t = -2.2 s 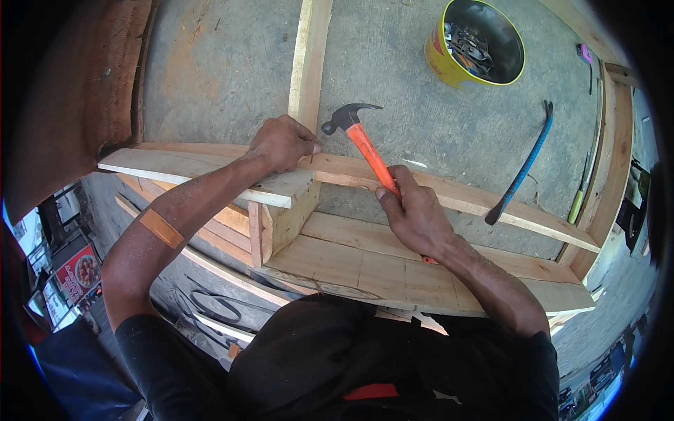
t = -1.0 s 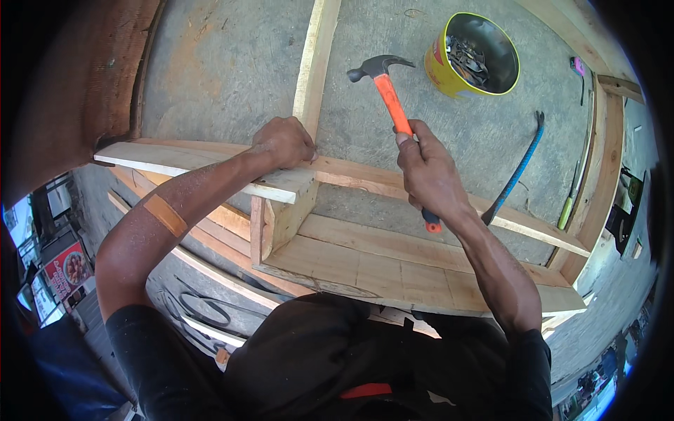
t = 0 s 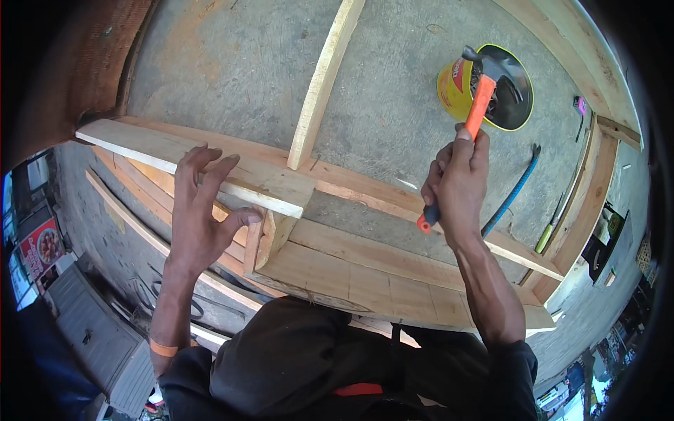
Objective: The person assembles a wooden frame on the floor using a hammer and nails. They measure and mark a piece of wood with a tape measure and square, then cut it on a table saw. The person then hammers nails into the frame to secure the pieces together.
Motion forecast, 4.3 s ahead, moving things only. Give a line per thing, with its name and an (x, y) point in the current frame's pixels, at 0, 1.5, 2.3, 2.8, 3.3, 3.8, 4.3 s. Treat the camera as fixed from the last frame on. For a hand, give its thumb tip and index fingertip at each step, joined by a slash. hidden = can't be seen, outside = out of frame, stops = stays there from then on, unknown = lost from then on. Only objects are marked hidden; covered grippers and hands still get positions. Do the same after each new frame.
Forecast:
claw hammer with orange handle: (474, 120) (400, 117) (362, 173) (370, 152) (407, 121) (388, 118) (391, 150)
left hand: (258, 223)/(229, 161) (288, 241)/(270, 210) (289, 237)/(269, 203) (287, 234)/(266, 201) (285, 233)/(266, 203) (284, 232)/(267, 204) (281, 236)/(267, 215)
right hand: (432, 149)/(421, 151) (425, 114)/(423, 131) (378, 161)/(389, 174) (376, 158)/(386, 172) (389, 146)/(398, 162) (383, 136)/(392, 151) (394, 161)/(403, 171)

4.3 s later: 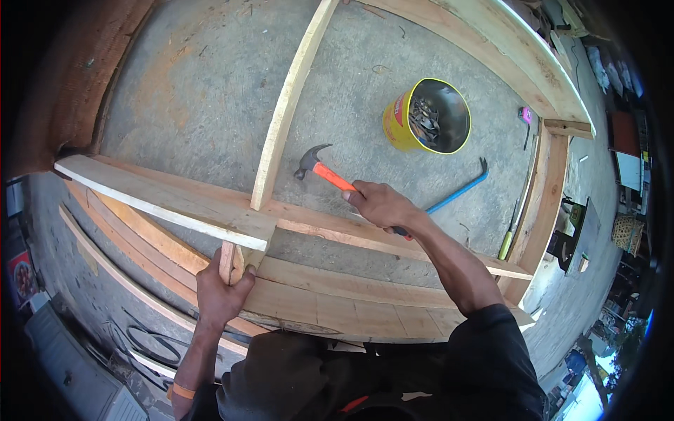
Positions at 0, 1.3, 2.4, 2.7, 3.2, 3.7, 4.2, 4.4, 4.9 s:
claw hammer with orange handle: (345, 187) (370, 193) (360, 185) (344, 197) (333, 206) (333, 216) (419, 149) (336, 231) (507, 148)
left hand: (252, 271)/(238, 253) (253, 269)/(238, 249) (256, 210)/(248, 206) (253, 212)/(247, 205) (256, 214)/(251, 204) (258, 218)/(254, 208) (249, 269)/(218, 262) stops
right hand: (349, 197)/(358, 206) (438, 116)/(436, 109) (369, 200)/(374, 188) (359, 215)/(354, 202) (352, 228)/(345, 219) (358, 228)/(352, 220) (403, 187)/(391, 180) (363, 233)/(359, 221) (422, 188)/(403, 182)

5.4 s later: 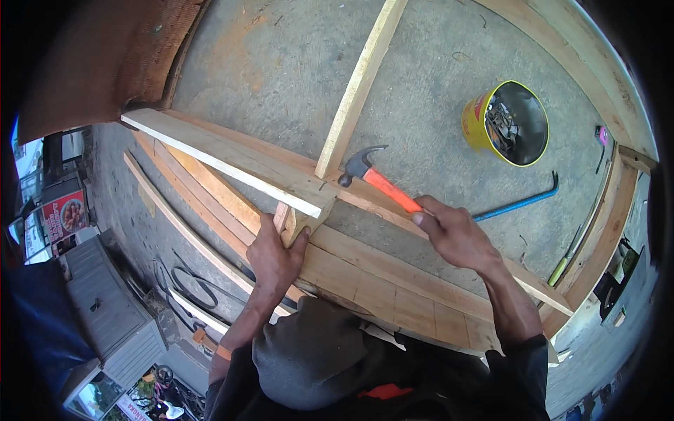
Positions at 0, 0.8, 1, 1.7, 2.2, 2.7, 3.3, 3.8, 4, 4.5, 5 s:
claw hammer with orange handle: (398, 197) (528, 151) (429, 169) (496, 103) (384, 187) (428, 178) (455, 179) stops
left hand: (304, 232)/(276, 226) (306, 236)/(279, 231) (307, 236)/(279, 231) (308, 239)/(279, 230) (309, 237)/(282, 230) (311, 227)/(282, 222) (258, 214)/(288, 206) (244, 167)/(275, 159) (230, 156)/(253, 143) (241, 248)/(250, 247) (278, 277)/(289, 277)
right hand: (450, 181)/(439, 176) (489, 162)/(470, 163) (460, 174)/(448, 184) (474, 133)/(459, 157) (418, 173)/(434, 196) (433, 181)/(441, 207) (459, 187)/(467, 193) (500, 127)/(513, 108) (486, 146)/(499, 136) (487, 134)/(497, 118) (482, 151)/(488, 147)

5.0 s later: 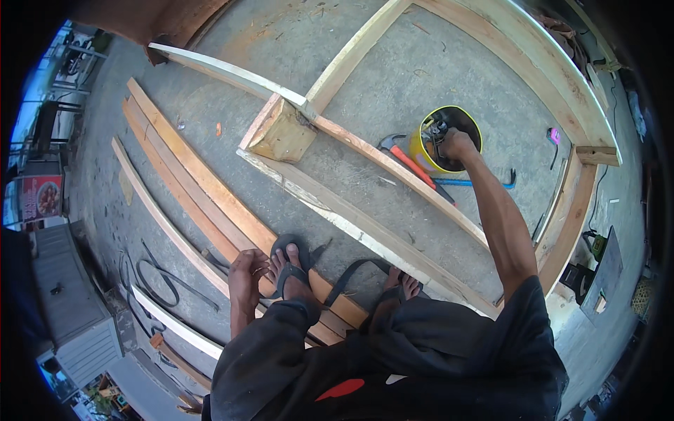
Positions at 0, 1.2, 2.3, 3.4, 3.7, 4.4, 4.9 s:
steel nail: hidden hidden hidden hidden (460, 136) (407, 149) (341, 101)
left hand: (250, 249)/(261, 251) (244, 128)/(241, 121) (263, 172)/(255, 157) (270, 171)/(262, 152) (266, 171)/(258, 152) (302, 168)/(290, 143) (334, 99)/(339, 99)
right hand: (446, 152)/(451, 150) (449, 144)/(450, 142) (446, 137)/(448, 139) (454, 135)/(457, 134) (465, 142)/(464, 148) (421, 157)/(418, 155) (405, 158)/(407, 145)

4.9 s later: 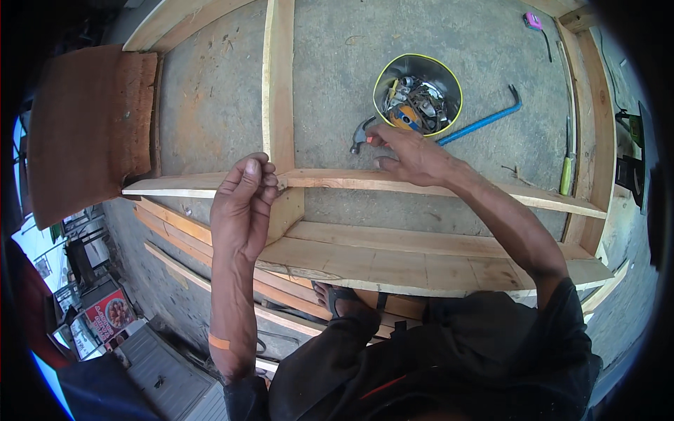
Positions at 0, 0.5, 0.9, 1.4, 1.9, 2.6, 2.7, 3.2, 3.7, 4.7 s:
claw hammer with orange handle: (385, 143) (399, 144) (390, 131) (351, 148) (339, 160) (328, 133) (340, 118) (352, 82) (406, 110) (389, 116)
steel nail: (263, 160) hidden hidden hidden hidden hidden hidden hidden (339, 22) hidden
left hand: (254, 167)/(263, 157) (301, 146)/(298, 138) (293, 149)/(293, 146) (300, 158)/(295, 152) (299, 160)/(299, 152) (253, 180)/(252, 185) (253, 178)/(253, 185) (254, 176)/(256, 185) (353, 36)/(354, 32) (302, 157)/(302, 161)
right hand: (377, 153)/(372, 136) (415, 155)/(411, 140) (405, 144)/(403, 135) (354, 158)/(353, 150) (343, 164)/(342, 163) (342, 154)/(344, 156) (352, 140)/(355, 141) (368, 101)/(384, 96) (421, 139)/(429, 127) (383, 153)/(392, 151)

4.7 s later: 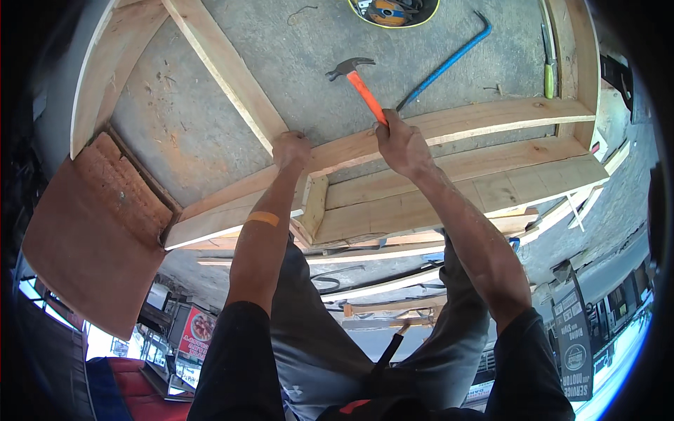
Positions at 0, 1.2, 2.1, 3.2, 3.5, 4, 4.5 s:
claw hammer with orange handle: (373, 105) (331, 158) (353, 115) (324, 108) (324, 106) (338, 100) (325, 145)
left hand: (302, 138)/(302, 139) (298, 145)/(292, 148) (266, 179)/(272, 186) (277, 180)/(279, 188) stops
right hand: (376, 125)/(382, 115) (336, 175)/(342, 160) (345, 145)/(355, 136) (326, 118)/(340, 113) (330, 124)/(343, 120) (335, 131)/(351, 127) (328, 154)/(342, 152)

